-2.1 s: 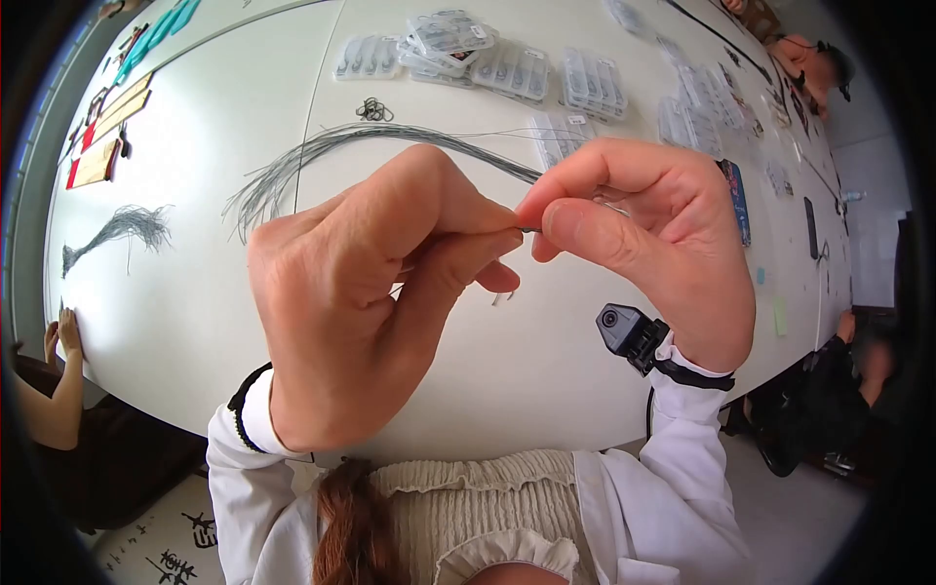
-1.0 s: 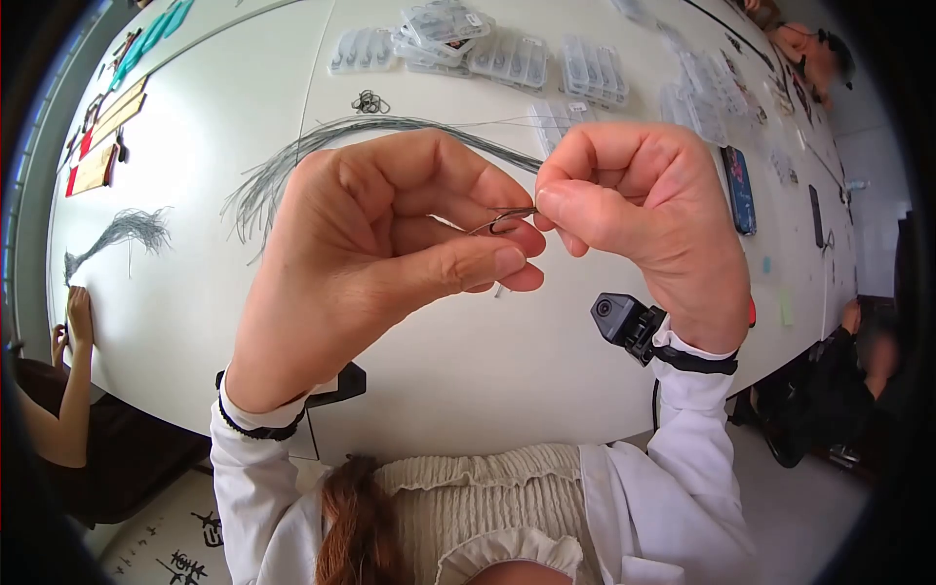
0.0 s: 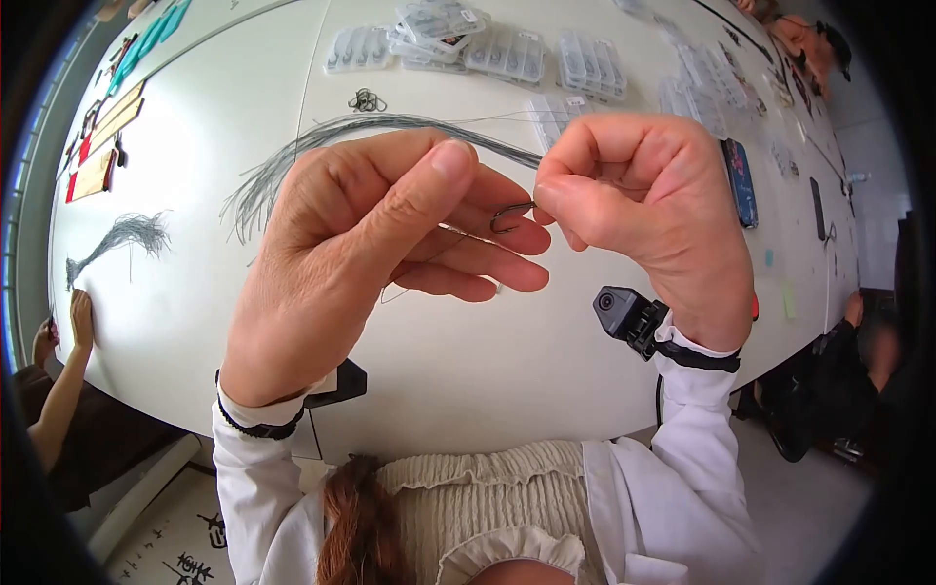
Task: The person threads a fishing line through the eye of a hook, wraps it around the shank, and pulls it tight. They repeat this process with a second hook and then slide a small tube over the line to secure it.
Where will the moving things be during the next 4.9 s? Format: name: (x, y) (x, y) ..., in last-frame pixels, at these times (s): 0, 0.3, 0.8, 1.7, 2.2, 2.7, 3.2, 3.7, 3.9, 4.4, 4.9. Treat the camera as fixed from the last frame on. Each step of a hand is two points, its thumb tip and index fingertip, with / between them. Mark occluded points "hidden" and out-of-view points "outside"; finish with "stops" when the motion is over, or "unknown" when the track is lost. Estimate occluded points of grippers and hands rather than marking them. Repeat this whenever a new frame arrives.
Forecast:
dark metal fishing hook: (507, 214) (506, 212) (506, 210) (507, 207) (507, 209) (509, 207) (503, 202) (496, 198) (499, 209) (510, 232) (503, 217)
strand of grey fishing line: (462, 238) (516, 206) (513, 204) (485, 220) (511, 203) (514, 202) (604, 203) (526, 202) (543, 218) (550, 237) (554, 225)
left hand: (471, 144)/(502, 203) (476, 153)/(484, 211) (475, 156)/(477, 211) (467, 144)/(476, 192) unknown
right hand: (546, 192)/(546, 206) (541, 192)/(543, 205) (541, 193)/(542, 206) (544, 188)/(541, 199) (540, 190)/(541, 204) (543, 191)/(541, 204) (528, 203)/(526, 215) (534, 192)/(518, 174) (570, 259)/(548, 193) (599, 250)/(596, 219) (503, 208)/(505, 202)

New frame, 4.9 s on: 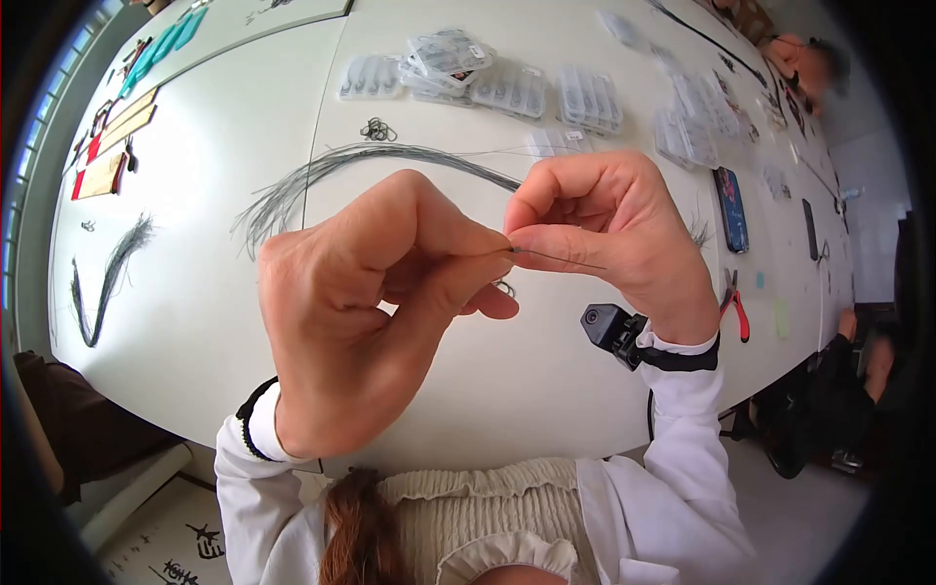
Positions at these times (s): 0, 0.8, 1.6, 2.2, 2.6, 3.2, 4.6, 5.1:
dark metal fishing hook: (510, 250) (504, 227) (539, 277) (524, 249) (542, 254) (530, 256) (480, 219) (481, 217)
strand of grey fishing line: (553, 257) (512, 234) (565, 294) (506, 210) (523, 193) (492, 195) (517, 212) (530, 233)
left hand: (470, 262)/(468, 257) (447, 234)/(451, 245) (481, 275)/(485, 281) (473, 244)/(477, 248) (477, 264)/(492, 263) (459, 272)/(479, 273) (443, 233)/(445, 237) (442, 239)/(450, 234)
right hand: (510, 242)/(511, 236) (545, 242)/(534, 242) (522, 249)/(525, 249) (551, 263)/(543, 244) (564, 259)/(569, 251) (554, 261)/(544, 247) (490, 246)/(480, 224) (513, 222)/(495, 221)

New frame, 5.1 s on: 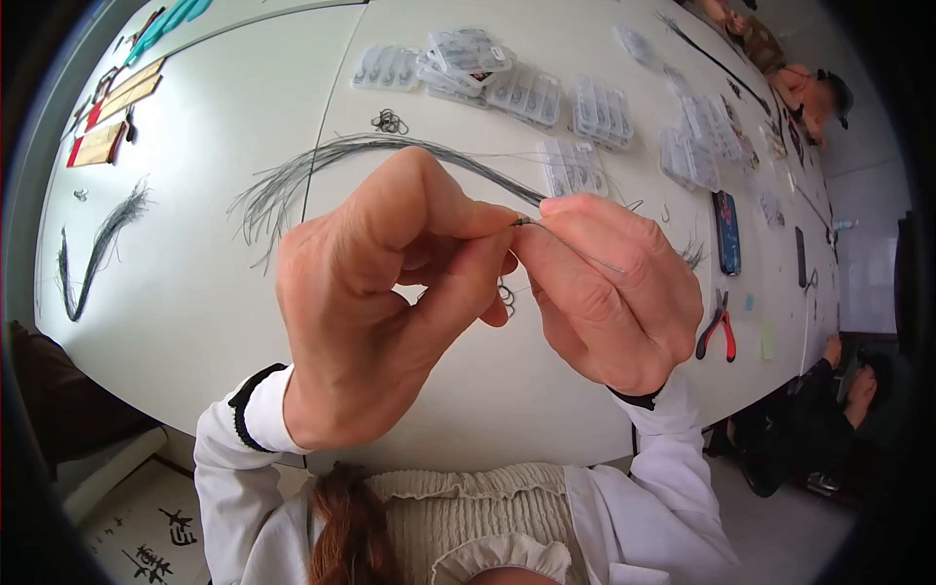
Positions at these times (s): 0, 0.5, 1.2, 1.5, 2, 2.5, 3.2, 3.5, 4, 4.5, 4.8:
dark metal fishing hook: (519, 222) (526, 236) (535, 252) (536, 250) (546, 256) (538, 249) (545, 264) (544, 263) (543, 265) (534, 265) (533, 256)
strand of grey fishing line: (563, 243) (597, 247) (570, 278) (508, 186) (511, 186) (514, 186) (520, 184) (522, 184) (521, 188) (522, 188) (516, 192)
left hand: (476, 241)/(488, 236) (486, 263)/(492, 264) (487, 262)/(504, 262) (473, 254)/(489, 256) (483, 263)/(503, 262) (495, 263)/(501, 253) (483, 275)/(494, 280) (497, 277)/(507, 264) (495, 287)/(510, 268) (490, 286)/(502, 270) (473, 262)/(490, 251)
right hand: (539, 230)/(531, 228) (577, 242)/(565, 247) (532, 241)/(519, 236) (554, 272)/(547, 244) (564, 265)/(559, 252) (563, 269)/(558, 248) (562, 278)/(568, 267) (567, 280)/(572, 266) (565, 282)/(572, 268) (557, 278)/(566, 264) (556, 270)/(565, 259)

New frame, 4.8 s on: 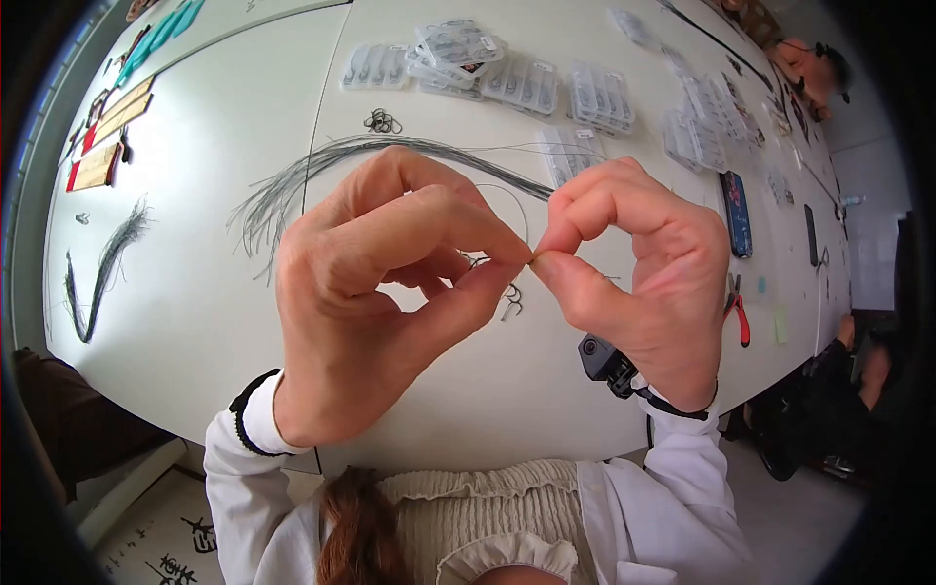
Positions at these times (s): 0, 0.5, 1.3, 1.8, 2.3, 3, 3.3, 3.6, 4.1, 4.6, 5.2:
dark metal fishing hook: (531, 259) (517, 261) (493, 234) (493, 232) (475, 206) (518, 266) (512, 262) (497, 238) (479, 221) (506, 256) (500, 237)
strand of grey fishing line: (509, 192) (497, 192) (500, 235) (527, 251) (482, 228) (515, 326) (517, 345) (508, 342) (463, 306) (485, 320) (498, 336)
left hand: (468, 269)/(485, 258) (472, 272)/(478, 267) (465, 241)/(451, 243) (444, 241)/(447, 244) (448, 221)/(445, 214) (472, 270)/(477, 276) (465, 258)/(467, 276) (471, 241)/(458, 242) (438, 234)/(440, 237) (461, 262)/(455, 273) (469, 246)/(453, 255)
right hand: (557, 272)/(566, 261) (546, 271)/(550, 264) (498, 252)/(484, 267) (499, 283)/(499, 298) (510, 255)/(507, 249) (536, 240)/(543, 229) (523, 262)/(522, 255) (501, 254)/(496, 252) (528, 258)/(511, 234) (524, 236)/(530, 219) (521, 228)/(494, 231)

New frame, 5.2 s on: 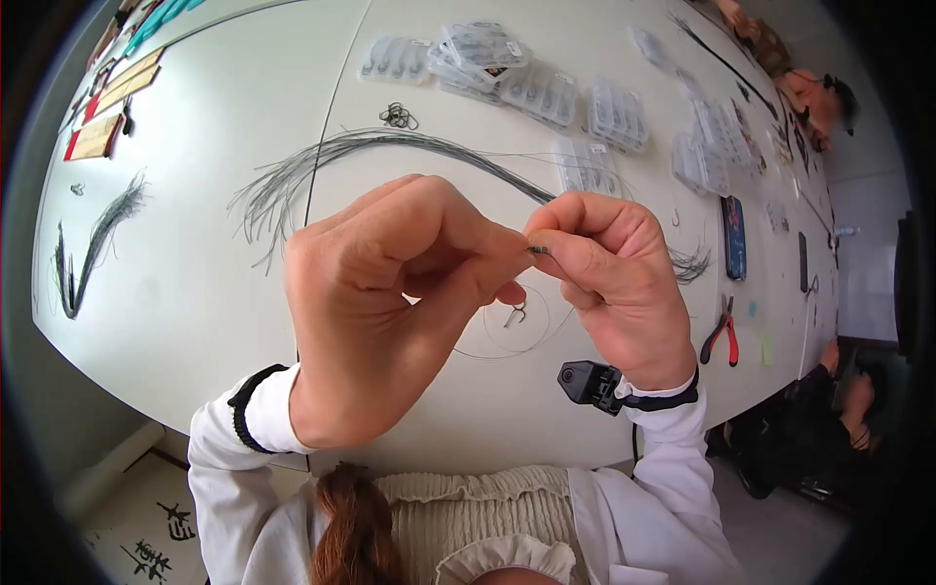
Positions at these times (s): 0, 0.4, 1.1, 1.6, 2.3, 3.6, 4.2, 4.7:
dark metal fishing hook: (535, 250) (509, 225) (534, 259) (537, 281) (537, 263) (514, 245) (534, 283) (540, 292)
strand of grey fishing line: (526, 348) (506, 353) (512, 348) (525, 349) (518, 358) (520, 355) (522, 369) (534, 364)
left hand: (501, 256)/(489, 264) (496, 232)/(479, 229) (464, 271)/(463, 278) (476, 283)/(477, 292) (494, 268)/(487, 268) (503, 247)/(473, 266) (477, 285)/(480, 304) (492, 293)/(493, 309)
right hand: (558, 243)/(529, 243) (519, 257)/(529, 235) (554, 273)/(558, 267) (570, 279)/(573, 273) (559, 253)/(535, 252) (535, 274)/(530, 254) (568, 296)/(565, 258) (532, 268)/(515, 273)

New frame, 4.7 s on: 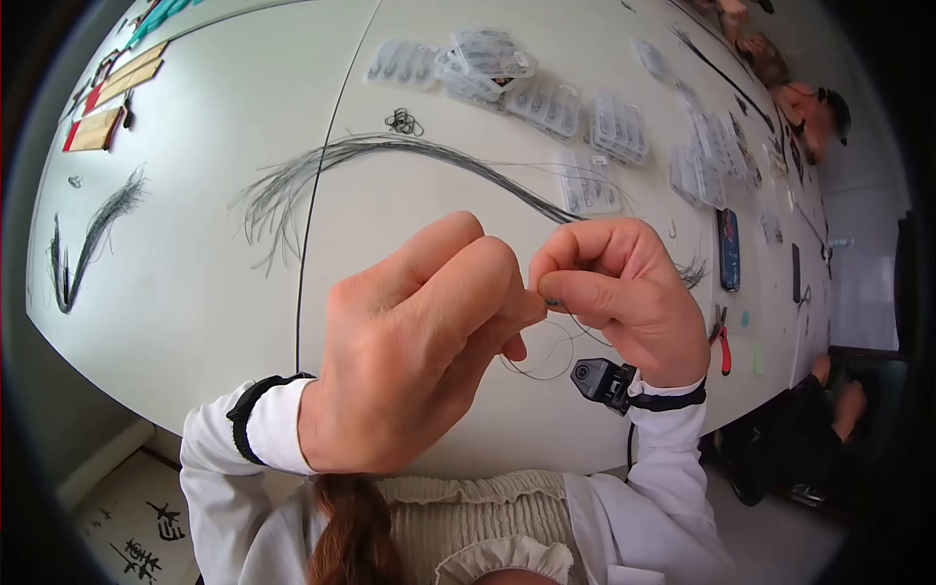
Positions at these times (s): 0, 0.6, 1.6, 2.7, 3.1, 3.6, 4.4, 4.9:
dark metal fishing hook: (550, 303) (530, 259) hidden (545, 292) (540, 306) (553, 311) (516, 255) (533, 287)
strand of grey fishing line: (543, 371) (503, 362) (536, 364) (548, 352) (559, 350) (569, 349) (567, 274) (538, 331)
left hand: (503, 303)/(506, 319) (506, 268)/(491, 276) (469, 295)/(482, 307) (504, 298)/(530, 267) (497, 303)/(507, 310) (521, 311)/(512, 322) (484, 259)/(468, 271) (475, 283)/(485, 293)
right hand: (542, 280)/(525, 284) (541, 273)/(530, 268) (573, 321)/(569, 287) (558, 270)/(550, 284) (557, 288)/(547, 294) (565, 284)/(547, 297) (530, 306)/(529, 284) (563, 298)/(565, 284)

